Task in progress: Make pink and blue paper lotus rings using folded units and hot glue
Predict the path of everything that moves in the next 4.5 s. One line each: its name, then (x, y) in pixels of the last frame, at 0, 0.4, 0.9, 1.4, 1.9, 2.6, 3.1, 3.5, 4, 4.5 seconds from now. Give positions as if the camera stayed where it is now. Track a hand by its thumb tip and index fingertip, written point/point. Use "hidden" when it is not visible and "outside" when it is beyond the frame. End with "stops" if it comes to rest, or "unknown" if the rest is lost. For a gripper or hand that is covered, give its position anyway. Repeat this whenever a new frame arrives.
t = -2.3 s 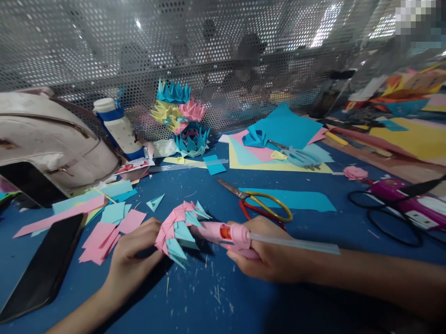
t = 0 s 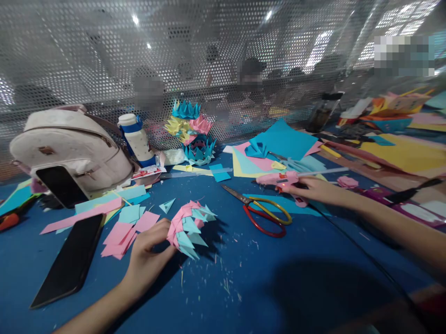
pink and light blue paper lotus ring: (190, 228) (186, 219) (182, 219) (182, 219) (180, 221) (178, 219) (178, 217) (179, 216) (178, 216) (176, 213)
left hand: (181, 239)/(182, 247) (177, 231)/(179, 236) (174, 235)/(176, 238) (174, 234)/(176, 239) (175, 234)/(178, 233) (174, 234)/(177, 230) stops
right hand: (281, 185)/(288, 196) (304, 213)/(305, 211) (208, 218)/(204, 207) (208, 217)/(208, 209) (210, 216)/(209, 212) (209, 205)/(205, 205) (208, 205)/(212, 201) (205, 208)/(205, 205) (205, 206)/(205, 205) (201, 208)/(191, 210)

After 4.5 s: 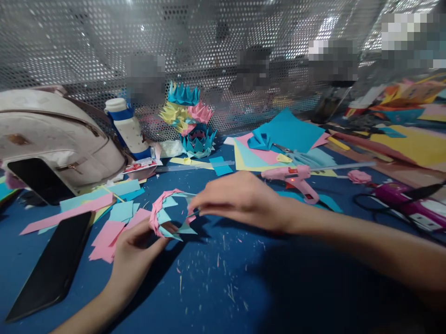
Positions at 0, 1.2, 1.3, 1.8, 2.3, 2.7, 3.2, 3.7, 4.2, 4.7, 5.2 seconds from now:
pink and light blue paper lotus ring: (173, 213) (178, 221) (177, 221) (176, 220) (177, 219) (176, 217) (174, 224) (176, 224) stops
left hand: (172, 234)/(175, 230) (176, 227)/(163, 233) (177, 227)/(164, 232) (177, 226)/(166, 229) (177, 226)/(168, 229) (187, 243)/(183, 241) (182, 240)/(183, 248) (180, 238)/(186, 241) (178, 237)/(186, 240) (179, 239)/(188, 243) (178, 239)/(188, 243)
right hand: (203, 210)/(190, 211) (190, 234)/(188, 232) (190, 234)/(186, 232) (188, 231)/(185, 232) (184, 237)/(189, 234) (190, 212)/(196, 221) (188, 220)/(189, 224) (188, 217)/(194, 223) (187, 226)/(187, 227) (185, 240)/(193, 233) (187, 239)/(188, 230)

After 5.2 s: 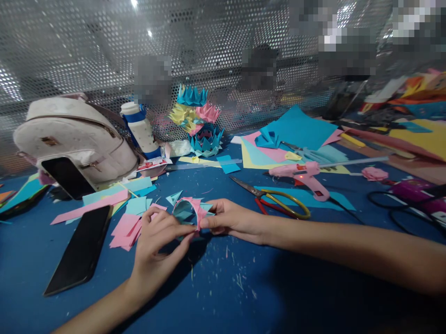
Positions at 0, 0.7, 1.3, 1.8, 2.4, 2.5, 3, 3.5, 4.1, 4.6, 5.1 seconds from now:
pink and light blue paper lotus ring: (190, 215) (189, 214) (194, 217) (194, 217) (200, 216) (200, 216) (203, 217) (202, 213) (206, 190) (198, 217) (199, 227)
left hand: (190, 230)/(199, 233) (197, 229)/(199, 233) (192, 229)/(192, 240) (189, 219)/(188, 225) (191, 224)/(190, 224) (191, 225)/(192, 225) (189, 223)/(191, 230) (180, 219)/(183, 225) (186, 224)/(187, 227) (190, 222)/(181, 194) (204, 243)/(195, 199)
right hand: (199, 228)/(199, 222) (198, 218)/(199, 224) (196, 221)/(195, 225) (194, 225)/(195, 223) (199, 227)/(208, 227) (199, 228)/(211, 228) (199, 234)/(212, 234) (200, 225)/(210, 227) (205, 193)/(216, 196) (199, 229)/(203, 221) (217, 207)/(209, 201)

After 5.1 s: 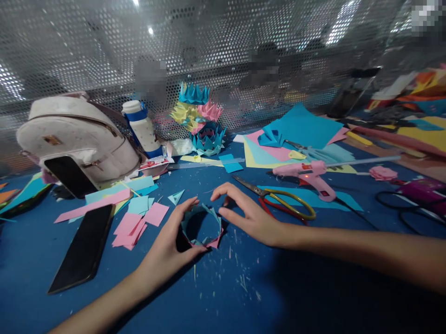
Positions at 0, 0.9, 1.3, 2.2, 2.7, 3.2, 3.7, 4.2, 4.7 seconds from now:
pink and light blue paper lotus ring: (201, 227) (204, 223) (204, 223) (198, 222) (197, 229) (204, 221) (203, 222) (200, 224) (165, 214)
left hand: (206, 243)/(197, 199) (199, 234)/(199, 241) (191, 222)/(189, 230) (186, 216)/(192, 200) (188, 216)/(197, 202) (190, 206)/(198, 196) (194, 210)/(197, 200) (192, 212)/(197, 202) (185, 208)/(193, 209)
right hand: (220, 207)/(212, 201) (224, 219)/(211, 219) (221, 238)/(222, 228) (221, 226)/(216, 225) (222, 244)/(208, 238) (221, 235)/(215, 239) (223, 230)/(217, 235) (221, 238)/(215, 237) (231, 227)/(215, 206)

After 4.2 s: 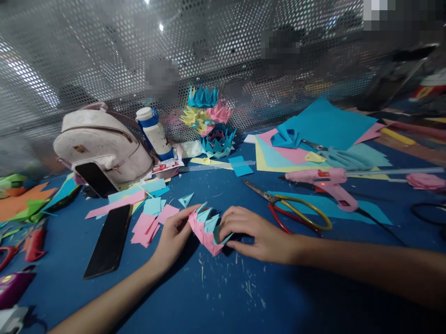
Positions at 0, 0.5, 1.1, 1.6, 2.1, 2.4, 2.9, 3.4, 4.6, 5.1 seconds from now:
pink and light blue paper lotus ring: (208, 230) (175, 220) (175, 216) (195, 248) (204, 234) (202, 231) (211, 240) (210, 249) (235, 265) (241, 269)
pink hot glue gun: (323, 179) (323, 179) (323, 179) (323, 179) (323, 179) (323, 179) (323, 179) (323, 179) (331, 177) (309, 185)
left hand: (200, 218)/(205, 207) (193, 215)/(201, 215) (191, 213)/(203, 221) (203, 227)/(209, 224) (195, 220)/(200, 207) (195, 218)/(201, 206) (201, 231)/(214, 214) (193, 224)/(208, 221) (198, 244)/(202, 237) (234, 255)/(233, 237)
right hand: (227, 245)/(221, 244) (236, 237)/(220, 216) (233, 232)/(221, 230) (232, 233)/(220, 234) (230, 234)/(222, 230) (226, 251)/(219, 241) (233, 247)/(228, 247) (326, 240)/(316, 239) (325, 190)/(330, 186) (306, 201)/(310, 191)

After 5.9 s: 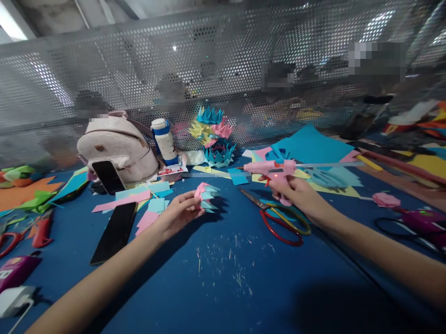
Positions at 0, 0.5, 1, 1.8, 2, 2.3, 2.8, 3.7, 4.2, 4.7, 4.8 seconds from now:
pink and light blue paper lotus ring: (207, 198) (202, 200) (204, 203) (208, 207) (209, 207) (209, 207) (210, 209) (210, 210) (212, 212) stops
pink hot glue gun: (276, 173) (258, 196) (251, 202) (248, 204) (247, 204) (247, 205) (246, 205) (244, 219) (241, 218) stops
left hand: (203, 199)/(204, 198) (203, 208)/(201, 213) (202, 213)/(201, 213) (205, 220)/(201, 218) (205, 220)/(202, 217) (205, 220)/(202, 218) (205, 222)/(202, 220) (206, 219)/(203, 218) (208, 222)/(205, 221) stops
right hand: (267, 181)/(273, 193) (249, 205)/(245, 209) (246, 212)/(245, 216) (244, 213)/(252, 228) (245, 213)/(249, 227) (243, 214)/(235, 213) (244, 216)/(237, 213) (246, 225)/(250, 225) stops

